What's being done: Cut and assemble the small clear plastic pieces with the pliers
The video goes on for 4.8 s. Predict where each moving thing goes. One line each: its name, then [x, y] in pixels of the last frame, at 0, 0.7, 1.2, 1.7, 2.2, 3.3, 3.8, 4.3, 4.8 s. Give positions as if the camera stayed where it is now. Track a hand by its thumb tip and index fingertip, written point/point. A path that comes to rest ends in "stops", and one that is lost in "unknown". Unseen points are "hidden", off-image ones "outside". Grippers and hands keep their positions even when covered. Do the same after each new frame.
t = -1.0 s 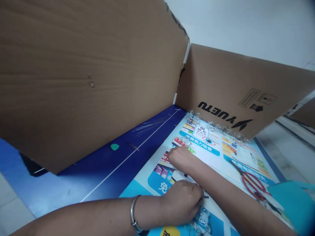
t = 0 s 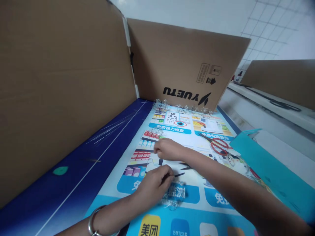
left hand: [171, 176]/[172, 180] [171, 176]/[174, 179] [171, 176]/[173, 179] [171, 176]/[173, 179] [171, 176]/[173, 179] [172, 174]/[173, 177] [171, 174]/[173, 177] [171, 171]/[171, 177] [172, 187]/[173, 179]
right hand: [160, 152]/[156, 155] [192, 177]/[185, 179] [196, 189]/[189, 176] [197, 187]/[192, 184] [196, 185]/[197, 189] [201, 188]/[199, 190] [199, 181]/[198, 183] [197, 191]/[198, 190] [204, 192]/[197, 193]

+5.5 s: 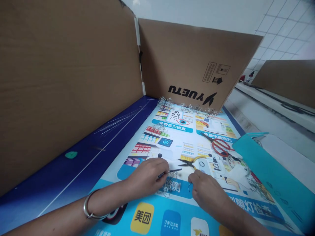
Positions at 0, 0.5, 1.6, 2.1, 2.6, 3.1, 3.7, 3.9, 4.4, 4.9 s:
small clear plastic piece: [168, 174] [171, 169] [169, 165] [168, 167] [168, 168] [168, 168] [169, 167] [170, 166] [172, 165] [169, 162]
left hand: [165, 173]/[168, 176] [166, 170]/[164, 174] [166, 161]/[163, 167] stops
right hand: [199, 187]/[191, 185] [198, 182]/[193, 184] [175, 165]/[175, 166] [175, 168]/[170, 171] [174, 170]/[170, 173] [175, 171]/[168, 174] [173, 167]/[173, 170] [174, 167]/[173, 168] [178, 165]/[174, 163] [193, 166]/[186, 159]

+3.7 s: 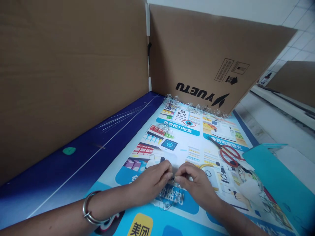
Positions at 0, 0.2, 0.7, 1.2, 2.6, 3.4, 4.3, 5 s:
yellow-handled pliers: [193, 177] [193, 177] [193, 177] [197, 172] [192, 178] [190, 182] stops
small clear plastic piece: [173, 177] [174, 176] [176, 175] [173, 170] [172, 169] [171, 173] [172, 177] [170, 174]
left hand: [171, 172]/[168, 178] [171, 173]/[170, 178] [171, 175]/[171, 182] [170, 168]/[170, 173] [170, 165]/[168, 171] [171, 168]/[169, 174] [169, 172]/[170, 178] [169, 170]/[168, 175]
right hand: [177, 178]/[178, 181] [178, 178]/[178, 179] [183, 176]/[179, 173] [199, 176]/[192, 167] [195, 184]/[191, 178] [190, 188]/[191, 184] [191, 190]/[192, 186] [189, 189]/[190, 181]

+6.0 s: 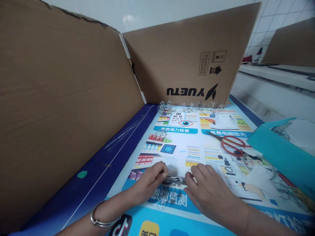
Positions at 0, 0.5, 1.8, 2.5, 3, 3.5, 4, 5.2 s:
small clear plastic piece: [168, 176] [168, 175] [168, 179] [169, 179] [169, 179] [168, 179] [169, 179] [170, 182]
left hand: [167, 172]/[165, 178] [167, 172]/[166, 178] [166, 177]/[166, 180] [165, 178]/[168, 181] [165, 177]/[168, 180] [166, 177]/[168, 179] [166, 177]/[169, 180] [166, 180]/[170, 184]

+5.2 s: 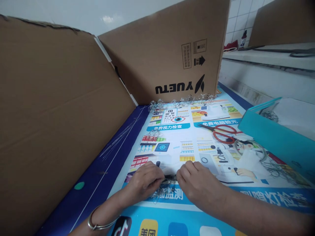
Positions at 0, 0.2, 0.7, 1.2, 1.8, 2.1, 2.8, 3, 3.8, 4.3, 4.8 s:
left hand: [161, 178]/[165, 180] [160, 177]/[164, 180] [161, 176]/[163, 179] [160, 176]/[161, 179] [158, 176]/[161, 179] [159, 176]/[162, 179] [159, 176]/[161, 179] [159, 177]/[162, 179] [160, 176]/[162, 180] [158, 174]/[162, 177] [157, 172]/[159, 175]
right hand: [184, 180]/[182, 177] [184, 181]/[182, 177] [182, 181]/[183, 175] [184, 181]/[182, 179] [184, 184]/[182, 180] [183, 185]/[182, 181] [185, 183]/[181, 179] [184, 182]/[182, 178] [183, 181]/[181, 177] [182, 184]/[180, 180] [179, 190]/[178, 178]

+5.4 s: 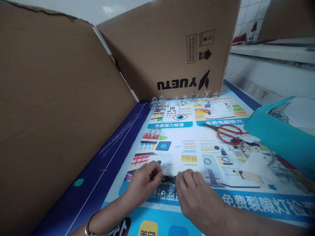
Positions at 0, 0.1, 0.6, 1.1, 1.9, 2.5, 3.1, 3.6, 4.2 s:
yellow-handled pliers: [175, 180] [175, 180] [179, 180] [179, 180] [182, 179] [181, 179] [181, 179] [184, 178] [184, 180]
left hand: [159, 172]/[160, 175] [159, 172]/[159, 175] [160, 175]/[161, 177] [159, 177]/[163, 177] [163, 178]/[161, 177] [163, 177]/[161, 177] [163, 179]/[162, 178] [163, 181]/[162, 179] [165, 178]/[162, 180]
right hand: [182, 192]/[178, 181] [182, 191]/[180, 182] [189, 188]/[184, 184] [191, 189]/[184, 183] [191, 183]/[182, 174] [191, 185]/[181, 174] [192, 183]/[181, 176] [186, 182]/[183, 176] [187, 182]/[182, 175]

